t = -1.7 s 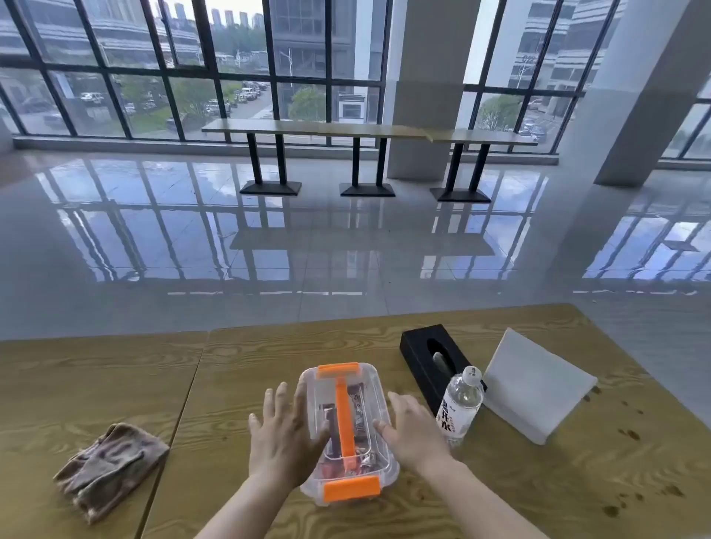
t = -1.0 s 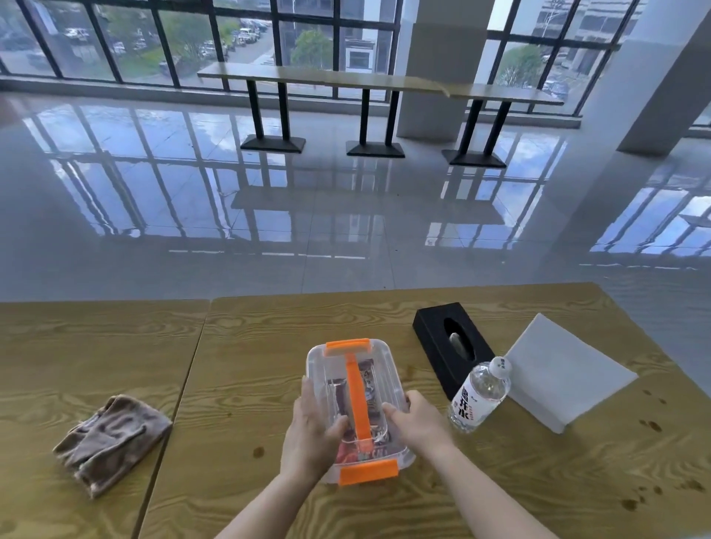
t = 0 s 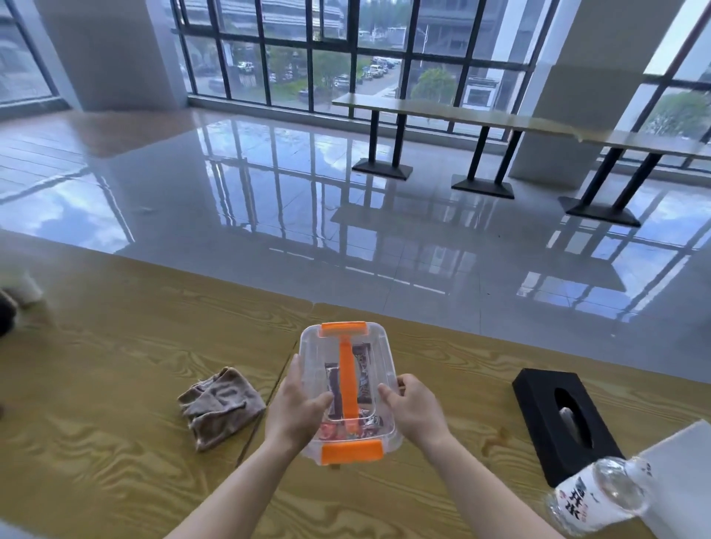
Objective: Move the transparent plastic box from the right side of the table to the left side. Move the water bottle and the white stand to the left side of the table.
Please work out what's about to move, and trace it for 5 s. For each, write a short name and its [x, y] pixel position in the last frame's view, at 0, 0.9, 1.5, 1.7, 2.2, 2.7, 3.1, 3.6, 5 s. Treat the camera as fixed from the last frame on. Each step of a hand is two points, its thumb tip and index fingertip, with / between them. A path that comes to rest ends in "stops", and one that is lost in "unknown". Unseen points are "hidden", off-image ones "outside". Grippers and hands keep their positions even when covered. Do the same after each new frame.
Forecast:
transparent plastic box with orange handle: [348, 389] [193, 314] [183, 318] [182, 315] stops
clear water bottle with white cap: [600, 495] [600, 495] [600, 495] [600, 495] [600, 495] [600, 495] [600, 495] [574, 477] [532, 458]
white sign stand: [680, 483] [680, 483] [680, 483] [680, 483] [680, 483] [680, 483] [680, 483] [680, 483] outside
left hand: [332, 394]/[319, 359] [165, 301]/[158, 281] [152, 302]/[146, 283] [166, 297]/[161, 276] [241, 318]/[237, 288] [360, 378]/[363, 339] [499, 455]/[499, 406] [637, 523]/[608, 443] [595, 485]/[578, 437]
right hand: [379, 381]/[384, 388] [209, 303]/[215, 307] [189, 307]/[204, 309] [198, 303]/[220, 300] [279, 330]/[297, 320] [415, 412]/[430, 404] [548, 525]/[559, 518] outside outside

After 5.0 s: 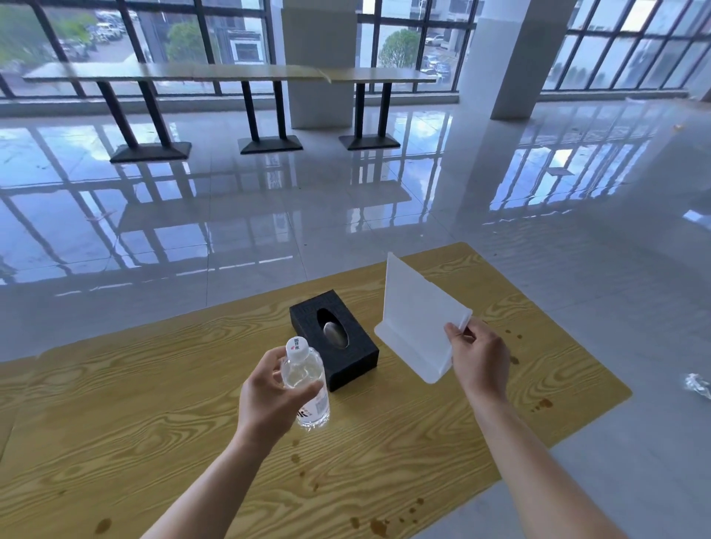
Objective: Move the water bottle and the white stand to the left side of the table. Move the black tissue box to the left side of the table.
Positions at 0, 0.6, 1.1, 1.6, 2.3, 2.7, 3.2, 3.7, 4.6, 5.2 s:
clear water bottle with white cap: [304, 385] [162, 399] outside outside outside outside outside outside stops
white sign stand: [419, 318] [291, 314] [103, 351] outside outside outside outside outside outside outside
left hand: [319, 386]/[300, 355] [166, 398]/[135, 374] outside outside outside outside outside outside outside [270, 365]/[250, 339]
right hand: [449, 326]/[451, 333] [316, 315]/[323, 324] [111, 346]/[119, 351] outside outside outside outside outside [149, 382]/[160, 367] [351, 337]/[357, 325]

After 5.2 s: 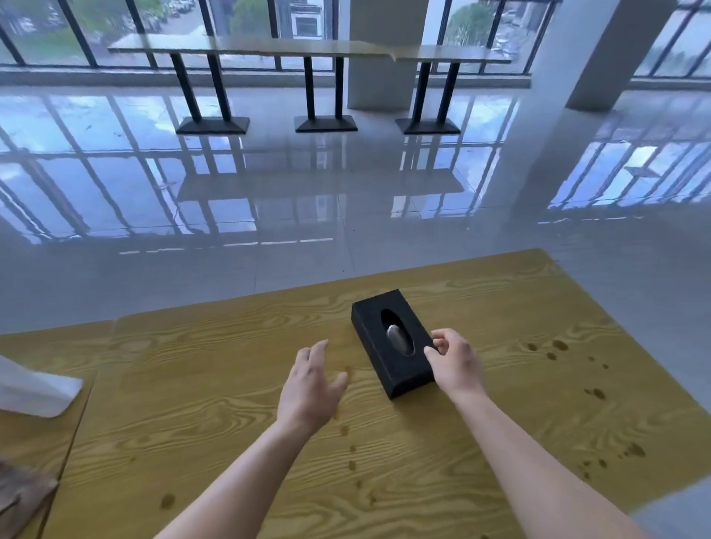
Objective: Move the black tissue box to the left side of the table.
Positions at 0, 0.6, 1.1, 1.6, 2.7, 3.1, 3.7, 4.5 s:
black tissue box: [394, 340] [391, 346] [393, 348] [371, 338] [129, 449] [22, 534] outside outside
left hand: [344, 369]/[323, 336] [391, 343]/[374, 336] [395, 345]/[386, 333] [363, 349]/[360, 326] outside/[3, 520] outside outside outside
right hand: [427, 348]/[433, 335] [423, 342]/[438, 332] [419, 347]/[426, 343] [397, 342]/[402, 334] [101, 490]/[100, 477] outside outside outside

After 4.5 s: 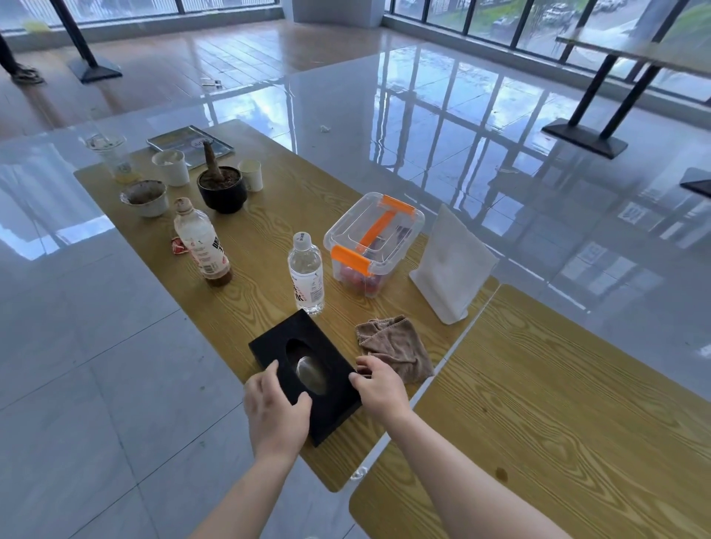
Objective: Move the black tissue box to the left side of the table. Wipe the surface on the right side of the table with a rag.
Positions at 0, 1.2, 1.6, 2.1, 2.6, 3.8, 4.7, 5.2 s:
black tissue box: [308, 373] [293, 364] [293, 364] [293, 364] [293, 364] hidden hidden hidden
brownish rag: [394, 347] [385, 338] [431, 371] [583, 506] outside outside outside outside
left hand: [305, 394]/[274, 364] [362, 373]/[346, 341] [372, 375]/[357, 344] [487, 498]/[487, 452] outside outside outside outside
right hand: [350, 372]/[356, 355] [398, 357]/[393, 348] [460, 381]/[452, 374] outside/[623, 529] outside outside outside outside

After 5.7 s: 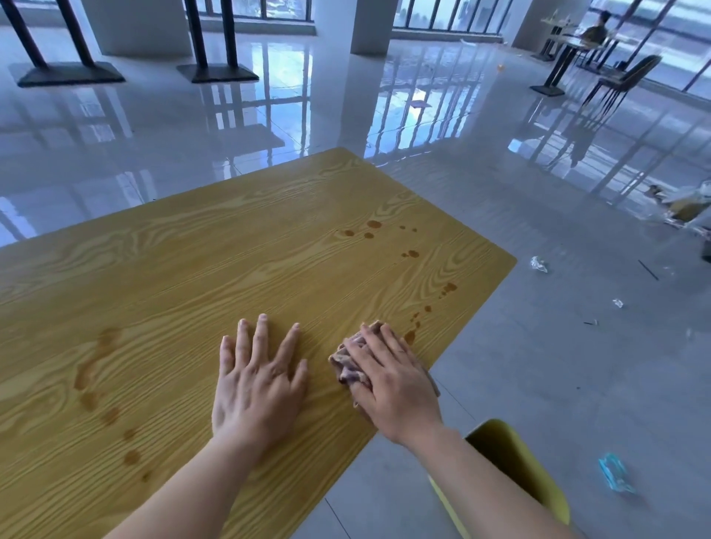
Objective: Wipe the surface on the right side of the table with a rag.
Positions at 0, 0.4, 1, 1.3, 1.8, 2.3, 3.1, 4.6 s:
brownish rag: [364, 357] [369, 343] [423, 299] [418, 305] [405, 287] [395, 281] [405, 233] [335, 232]
left hand: [304, 359]/[291, 316] [312, 350]/[296, 318] [331, 323]/[313, 288] [334, 322]/[315, 289] [327, 279]/[307, 252] [326, 268]/[300, 242] [328, 268]/[301, 243] [327, 267]/[301, 250]
right hand: [352, 376]/[350, 337] [355, 361]/[352, 324] [398, 298]/[408, 276] [403, 317]/[403, 292] [391, 296]/[392, 276] [385, 297]/[379, 278] [391, 235]/[390, 222] [321, 240]/[308, 224]

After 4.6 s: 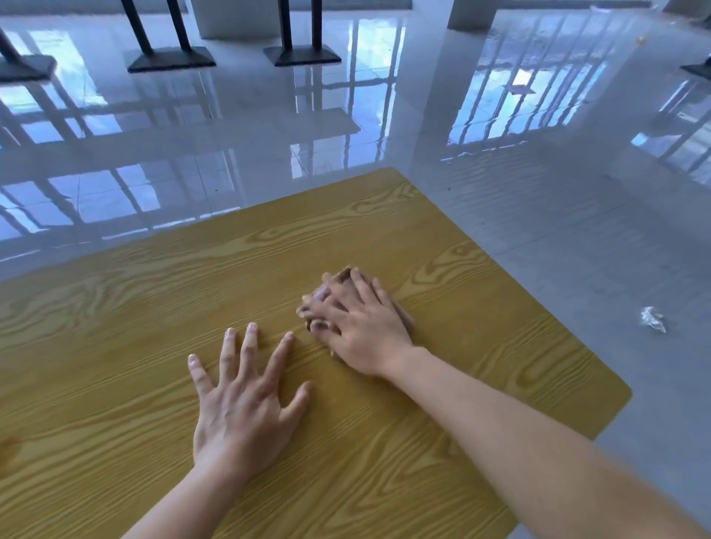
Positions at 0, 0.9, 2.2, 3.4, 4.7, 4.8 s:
brownish rag: [342, 308] [383, 344] [396, 352] [314, 354] [92, 510] [29, 530]
left hand: [310, 377]/[289, 332] [301, 373]/[273, 328] [303, 373]/[276, 330] [186, 444]/[183, 386] outside outside
right hand: [317, 322]/[308, 292] [360, 362]/[353, 331] [406, 325]/[389, 314] [283, 359]/[298, 308] [26, 530]/[75, 440] outside/[5, 467]

